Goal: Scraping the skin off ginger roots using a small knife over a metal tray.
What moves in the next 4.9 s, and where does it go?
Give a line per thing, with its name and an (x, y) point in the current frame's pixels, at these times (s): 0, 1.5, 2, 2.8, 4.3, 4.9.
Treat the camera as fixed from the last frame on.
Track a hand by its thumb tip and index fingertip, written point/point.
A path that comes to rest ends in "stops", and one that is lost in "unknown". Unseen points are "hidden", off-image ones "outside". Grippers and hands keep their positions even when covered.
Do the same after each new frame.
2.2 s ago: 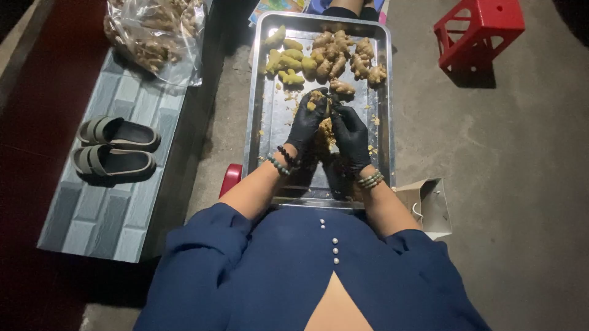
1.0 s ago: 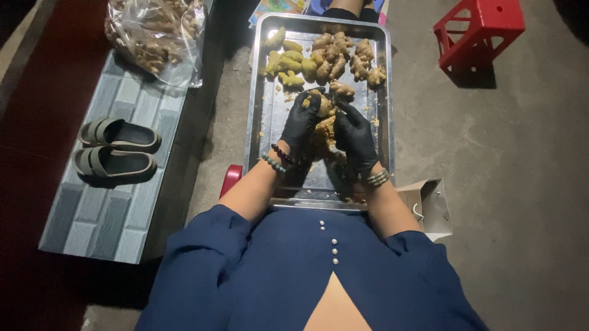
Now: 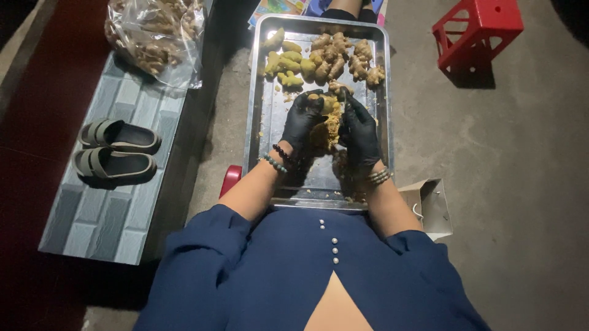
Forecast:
partly peeled ginger root: (323, 103) (324, 102) (327, 108) (312, 103) (317, 107) (306, 96)
small knife: (343, 106) (336, 109) (340, 108) (329, 103) (321, 111) (345, 111)
left hand: (325, 102)/(312, 93) (324, 103)/(316, 90) (332, 110)/(325, 96) (314, 89)/(319, 88) (321, 90)/(325, 90) (320, 93)/(316, 96)
right hand: (346, 106)/(343, 99) (335, 113)/(341, 100) (343, 108)/(344, 108) (334, 110)/(332, 98) (323, 119)/(322, 112) (349, 106)/(330, 106)

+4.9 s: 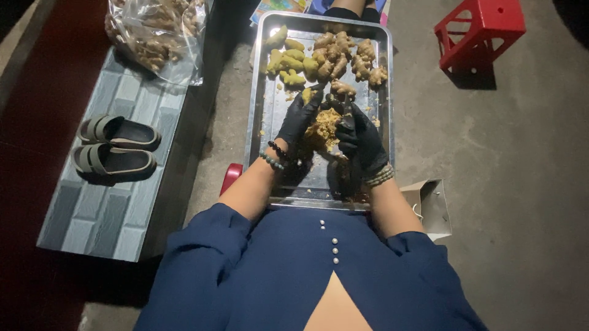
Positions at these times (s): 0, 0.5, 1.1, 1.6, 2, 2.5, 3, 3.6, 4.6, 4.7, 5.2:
partly peeled ginger root: (308, 96) (302, 98) (299, 96) (298, 96) (309, 105) (312, 110) (227, 126) (171, 169) (314, 94) stops
small knife: (348, 111) (345, 114) (346, 113) (345, 113) (326, 107) (317, 114) hidden hidden hidden (327, 96) (324, 105)
left hand: (323, 93)/(319, 95) (324, 97)/(313, 89) (320, 94)/(306, 87) (321, 92)/(304, 84) (324, 86)/(321, 69) (314, 118)/(309, 96) (233, 131)/(227, 114) (151, 161)/(155, 148) (321, 87)/(325, 77) (315, 78)/(319, 77) (322, 104)/(315, 83)
right hand: (352, 106)/(332, 106) (349, 107)/(323, 105) (351, 107)/(325, 104) (351, 106)/(325, 104) (329, 113)/(328, 91) (319, 125)/(322, 108) (245, 139)/(237, 128) (187, 163)/(176, 158) (334, 104)/(336, 87) (326, 107)/(329, 90) (326, 112)/(328, 100)

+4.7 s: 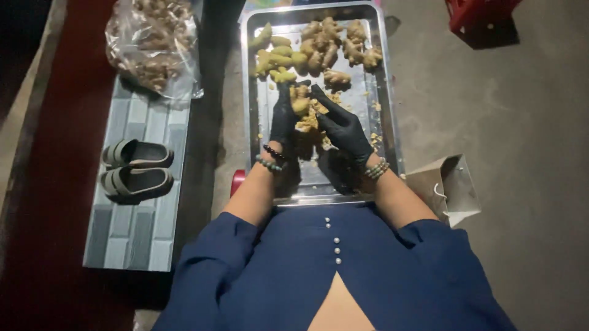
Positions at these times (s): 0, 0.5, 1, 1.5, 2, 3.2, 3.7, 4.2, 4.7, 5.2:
partly peeled ginger root: (300, 101) (304, 102) (304, 105) (306, 105) (301, 106) (296, 104) (310, 112) (306, 111) stops
small knife: (313, 100) (313, 110) (316, 107) (315, 111) (312, 108) (317, 104) (318, 109) (311, 112) stops
left hand: (298, 82)/(303, 80) (314, 106)/(302, 85) (304, 85)/(311, 84) (306, 87)/(318, 85) (303, 79)/(315, 95) (292, 82)/(311, 77) (307, 87)/(325, 89) (304, 87)/(315, 92) (312, 94)/(322, 98) (322, 110)/(322, 97)
right hand: (314, 113)/(314, 93) (316, 117)/(317, 103) (318, 111)/(319, 100) (318, 112)/(319, 105) (311, 117)/(314, 98) (316, 113)/(317, 98) (317, 109)/(316, 99) (311, 121)/(311, 101) (316, 124)/(311, 111) (312, 121)/(312, 104)

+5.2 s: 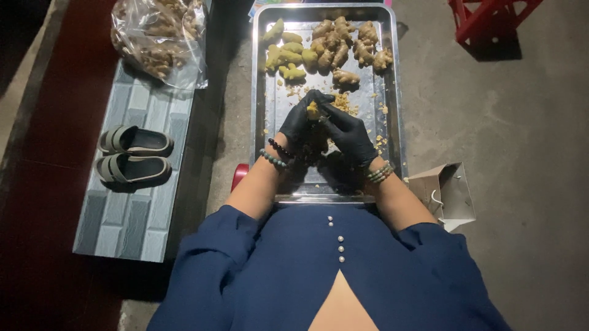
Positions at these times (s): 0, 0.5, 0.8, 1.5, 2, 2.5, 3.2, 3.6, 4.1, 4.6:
left hand: (331, 109)/(331, 96) (321, 102)/(329, 91) (321, 107)/(325, 87) (326, 114)/(313, 86) (313, 96)/(320, 90) (321, 106)/(323, 86) (328, 96)/(340, 95) (326, 117)/(316, 81) (318, 97)/(320, 83) (320, 95)/(326, 85)
right hand: (320, 119)/(322, 102) (323, 119)/(321, 107) (323, 118)/(322, 101) (325, 119)/(323, 104) (325, 117)/(325, 104) (335, 104)/(335, 97) (323, 116)/(323, 112) (328, 114)/(326, 99) (320, 119)/(323, 103) (317, 117)/(319, 102)

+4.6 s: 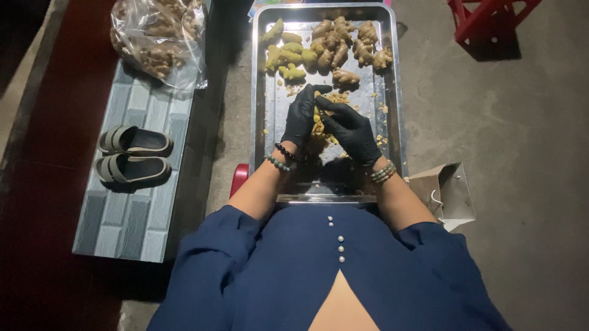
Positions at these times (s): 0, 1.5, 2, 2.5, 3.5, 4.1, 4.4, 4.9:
left hand: (320, 95)/(325, 85) (323, 103)/(319, 82) (314, 94)/(316, 80) (318, 96)/(314, 78) (303, 85)/(312, 94) (331, 109)/(317, 80) (310, 89)/(320, 90) (333, 116)/(324, 86)
right hand: (317, 116)/(319, 102) (321, 122)/(326, 109) (334, 114)/(334, 104) (322, 122)/(325, 103) (326, 115)/(326, 98) (325, 113)/(327, 105) stops

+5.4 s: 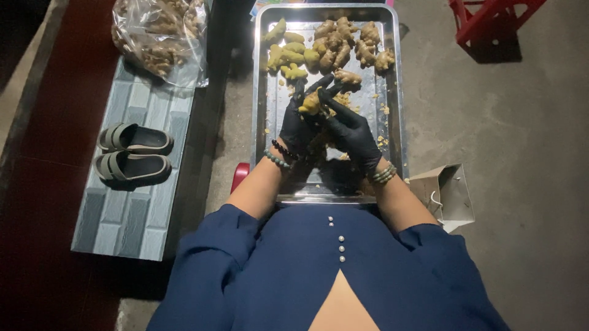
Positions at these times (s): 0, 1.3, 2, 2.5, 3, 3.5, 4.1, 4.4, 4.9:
partly peeled ginger root: (310, 103) (315, 103) (319, 107) stops
left hand: (303, 85)/(316, 89) (298, 111)/(298, 107) (329, 102)/(332, 80) (338, 110)/(333, 82) (330, 97)/(327, 76) (324, 98)/(326, 81) (322, 95)/(322, 85) (327, 103)/(324, 83) (330, 104)/(326, 86)
right hand: (324, 117)/(322, 94) (325, 113)/(328, 95) (328, 110)/(331, 101) (329, 110)/(331, 104) (326, 113)/(330, 98) (333, 112)/(333, 102) (332, 109)/(333, 104) (325, 115)/(329, 98) (331, 108)/(332, 105)

